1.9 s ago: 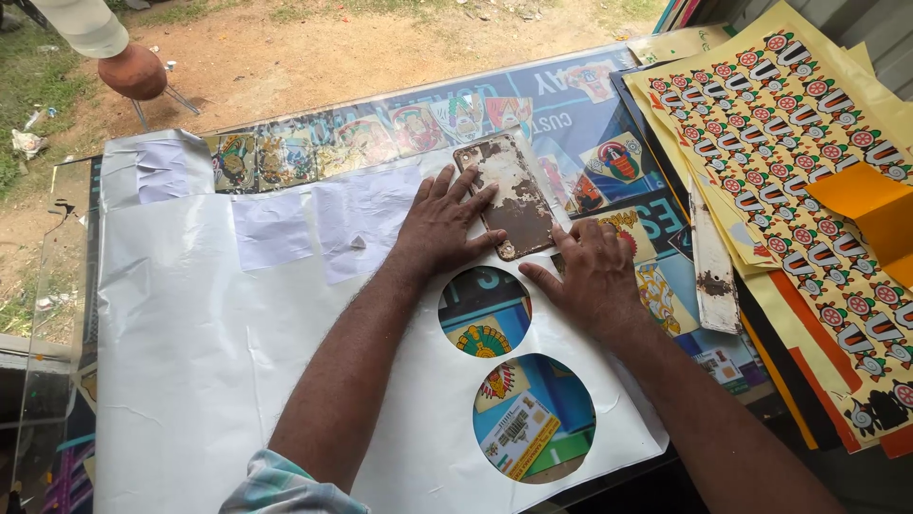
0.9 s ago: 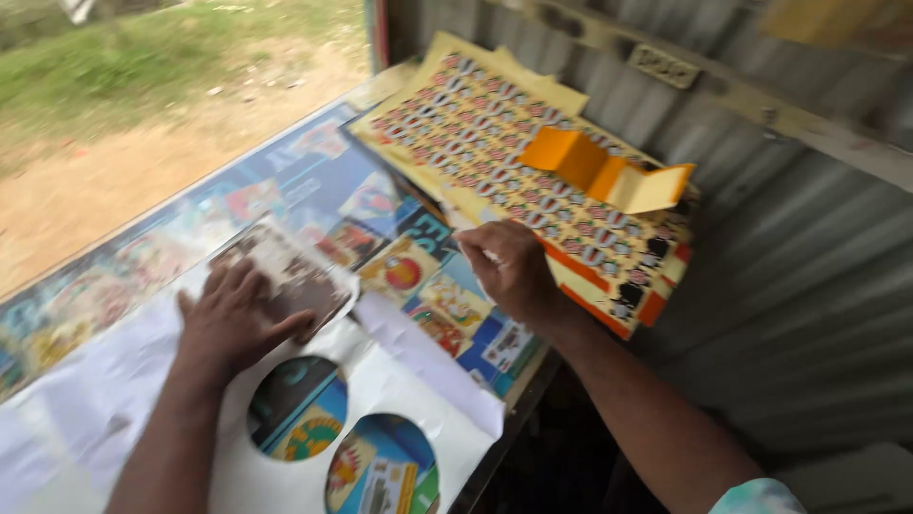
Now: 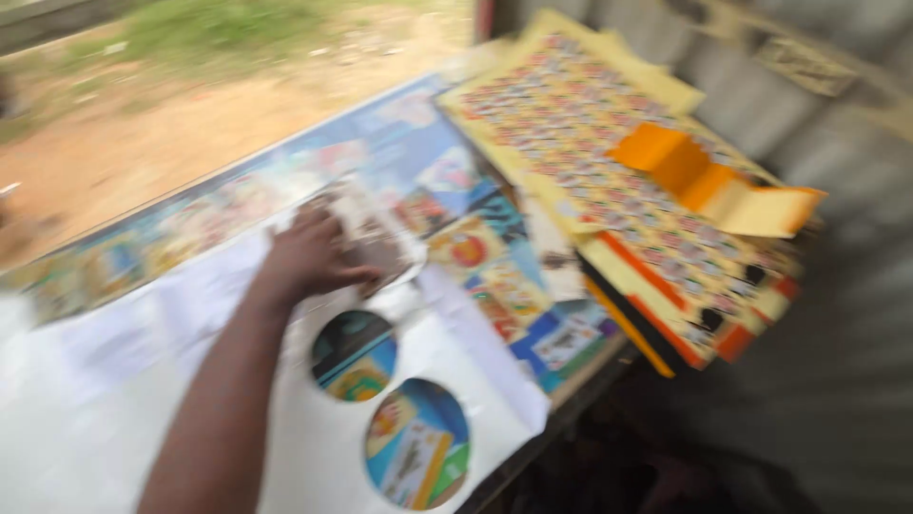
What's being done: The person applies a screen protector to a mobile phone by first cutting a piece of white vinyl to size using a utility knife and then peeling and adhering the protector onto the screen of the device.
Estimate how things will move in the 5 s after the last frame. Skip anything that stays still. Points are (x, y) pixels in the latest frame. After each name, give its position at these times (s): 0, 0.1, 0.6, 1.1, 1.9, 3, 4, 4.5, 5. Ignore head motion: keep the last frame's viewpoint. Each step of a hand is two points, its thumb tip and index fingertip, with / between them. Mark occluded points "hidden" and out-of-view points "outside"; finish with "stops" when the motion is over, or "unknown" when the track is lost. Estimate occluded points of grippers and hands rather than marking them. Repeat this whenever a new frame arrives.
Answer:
rusty metal plate: (364, 237) (359, 233) (376, 238) (380, 232) stops
yellow utility knife: hidden hidden (496, 222) (421, 181) (419, 181) (405, 187) (412, 182) stops
left hand: (371, 282)/(338, 246) (377, 278)/(345, 224) (389, 279)/(378, 229) (396, 272)/(380, 205) stops
right hand: (829, 230)/(878, 195) (714, 213)/(755, 171) (479, 291)/(488, 211) (405, 177)/(395, 174) (430, 156)/(403, 173) (398, 186)/(390, 177) (405, 182)/(398, 177) stops

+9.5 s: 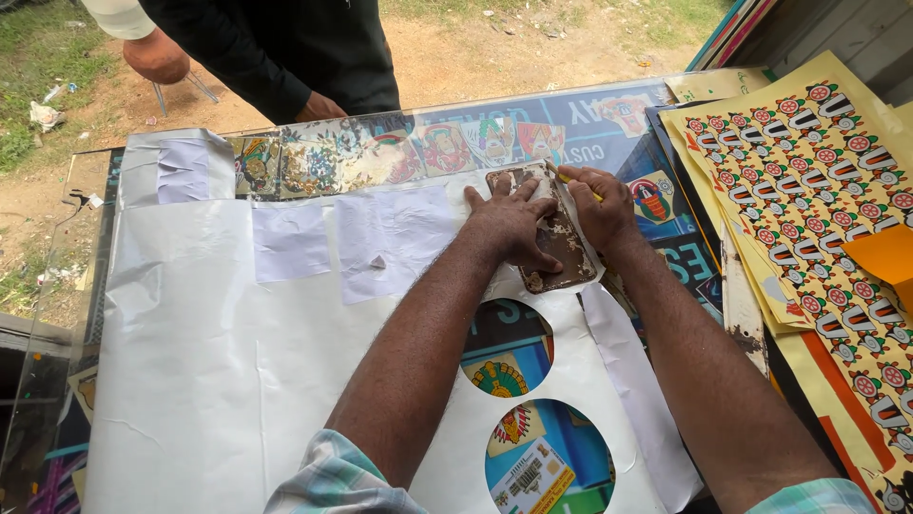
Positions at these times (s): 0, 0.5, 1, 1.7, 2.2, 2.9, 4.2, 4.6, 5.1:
rusty metal plate: (546, 228) (547, 229) (548, 229) (539, 226) (545, 232) (528, 190) (517, 167) (519, 171) (509, 172)
yellow utility knife: (576, 184) (577, 183) (578, 184) (572, 234) (592, 237) (501, 209) (487, 182) stops
right hand: (577, 184)/(564, 171) (576, 181)/(562, 170) (577, 183)/(563, 170) (558, 237)/(560, 217) (575, 238)/(572, 224) (513, 172)/(514, 179) (512, 197)/(511, 188) stops

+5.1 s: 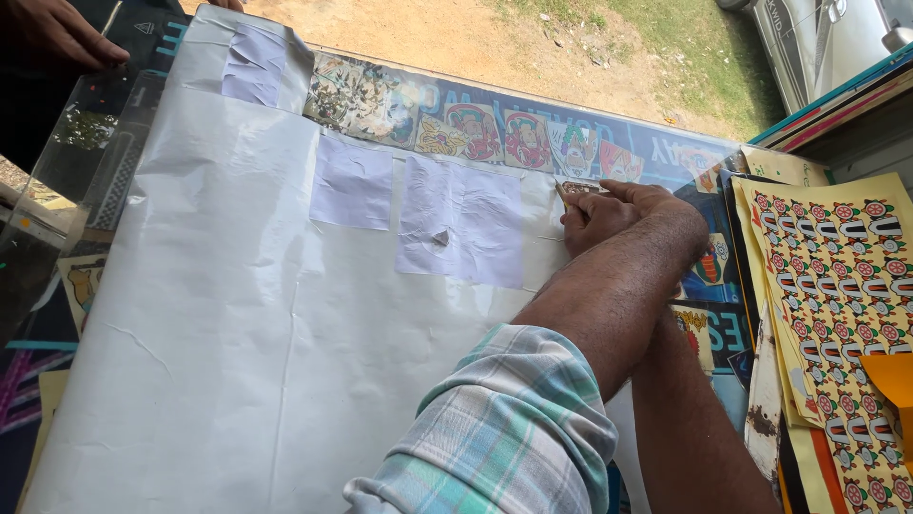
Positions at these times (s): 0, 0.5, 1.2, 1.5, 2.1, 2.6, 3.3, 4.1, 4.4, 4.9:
rusty metal plate: (579, 188) (588, 199) hidden hidden (611, 287) (606, 267) (599, 250) (603, 254) stops
yellow utility knife: (562, 197) hidden hidden hidden (584, 350) (652, 340) (613, 312) (624, 314) (647, 319) (692, 323)
left hand: (388, 137)/(392, 104) (609, 240)/(620, 216) (605, 250)/(615, 226) (608, 256)/(618, 232) (607, 262)/(620, 234) (594, 265)/(602, 231) (597, 266)/(592, 230) (605, 291)/(598, 235) stops
right hand: (582, 218)/(578, 207) (587, 224)/(590, 204) (553, 327)/(578, 283) (581, 333)/(585, 325) (601, 377)/(590, 357) (677, 355)/(662, 339) (631, 318)/(622, 306) (637, 319)/(628, 309) (668, 324)/(658, 314) (714, 321)/(704, 314)

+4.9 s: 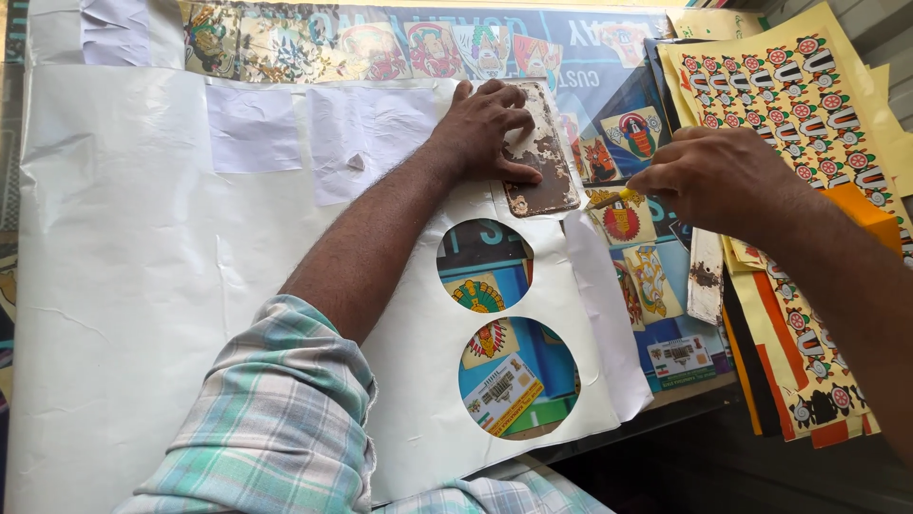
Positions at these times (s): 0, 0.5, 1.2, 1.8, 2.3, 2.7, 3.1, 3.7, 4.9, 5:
rusty metal plate: (538, 150) (523, 142) (523, 148) (517, 149) (516, 149) (514, 147) (517, 148) (522, 151) (509, 150) (511, 143)
yellow utility knife: (623, 196) (627, 255) (560, 255) (530, 213) (518, 215) (517, 213) (523, 213) (571, 212) (546, 143) (549, 144)
left hand: (539, 188)/(528, 134) (525, 182)/(510, 131) (521, 188)/(508, 138) (521, 186)/(504, 134) (520, 187)/(499, 137) (517, 186)/(496, 140) (520, 187)/(498, 140) (524, 190)/(503, 145) (507, 179)/(500, 120) (510, 173)/(499, 111)
right hand: (644, 188)/(634, 184) (594, 264)/(602, 272) (571, 263)/(579, 244) (546, 217)/(532, 208) (540, 217)/(526, 211) (541, 211)/(521, 208) (553, 214)/(531, 210) (605, 214)/(577, 208) (528, 175)/(547, 157) (526, 178)/(542, 156)

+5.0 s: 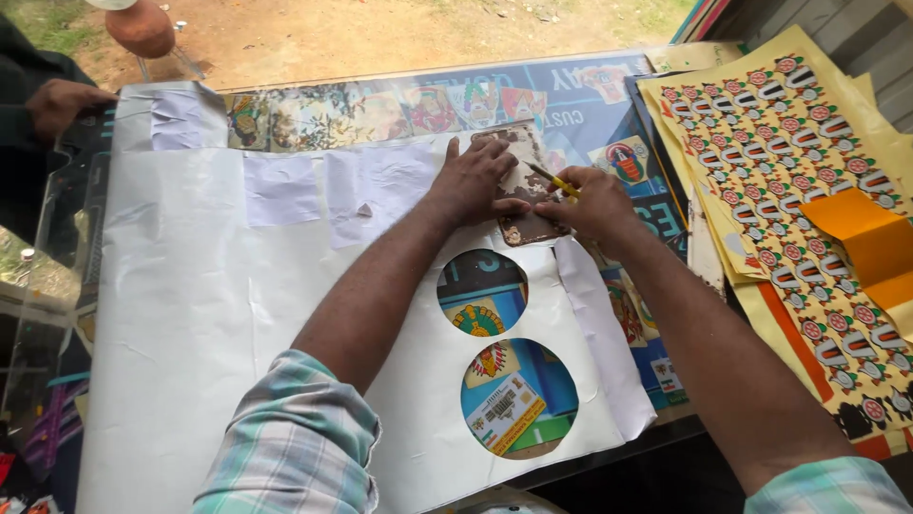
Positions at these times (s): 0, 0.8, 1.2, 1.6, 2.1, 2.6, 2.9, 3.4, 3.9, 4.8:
rusty metal plate: (524, 186) (521, 193) (516, 200) (518, 207) (520, 211) (526, 225) (546, 314) (558, 324) (503, 371) (332, 422)
yellow utility knife: (558, 183) (555, 190) (549, 196) (554, 202) (556, 206) (564, 227) (593, 310) (598, 322) (540, 363) (368, 392)
large white vinyl sheet with round holes: (302, 307) (304, 329) (248, 335) (114, 287) (233, 230) (256, 220) (227, 255) (278, 231) (390, 142) (501, 166)
small rectangular white vinyl piece: hidden (514, 199) (509, 205) (513, 212) (514, 217) (519, 230) (542, 320) (553, 329) (498, 375) (330, 430)
left hand: (525, 211)/(511, 160) (178, 358)/(53, 340) (115, 337)/outside (19, 225)/outside (100, 232)/(72, 226) (180, 169)/(104, 90) (207, 236)/(133, 169) (187, 222)/(90, 209) (281, 142)/(275, 164) (392, 164)/(325, 148)
right hand: (540, 214)/(553, 194) (541, 217)/(553, 196) (540, 225)/(553, 194) (546, 230)/(555, 200) (548, 233)/(557, 204) (553, 251)/(565, 226) (585, 332)/(593, 302) (592, 340)/(598, 309) (546, 383)/(538, 352) (383, 404)/(368, 384)

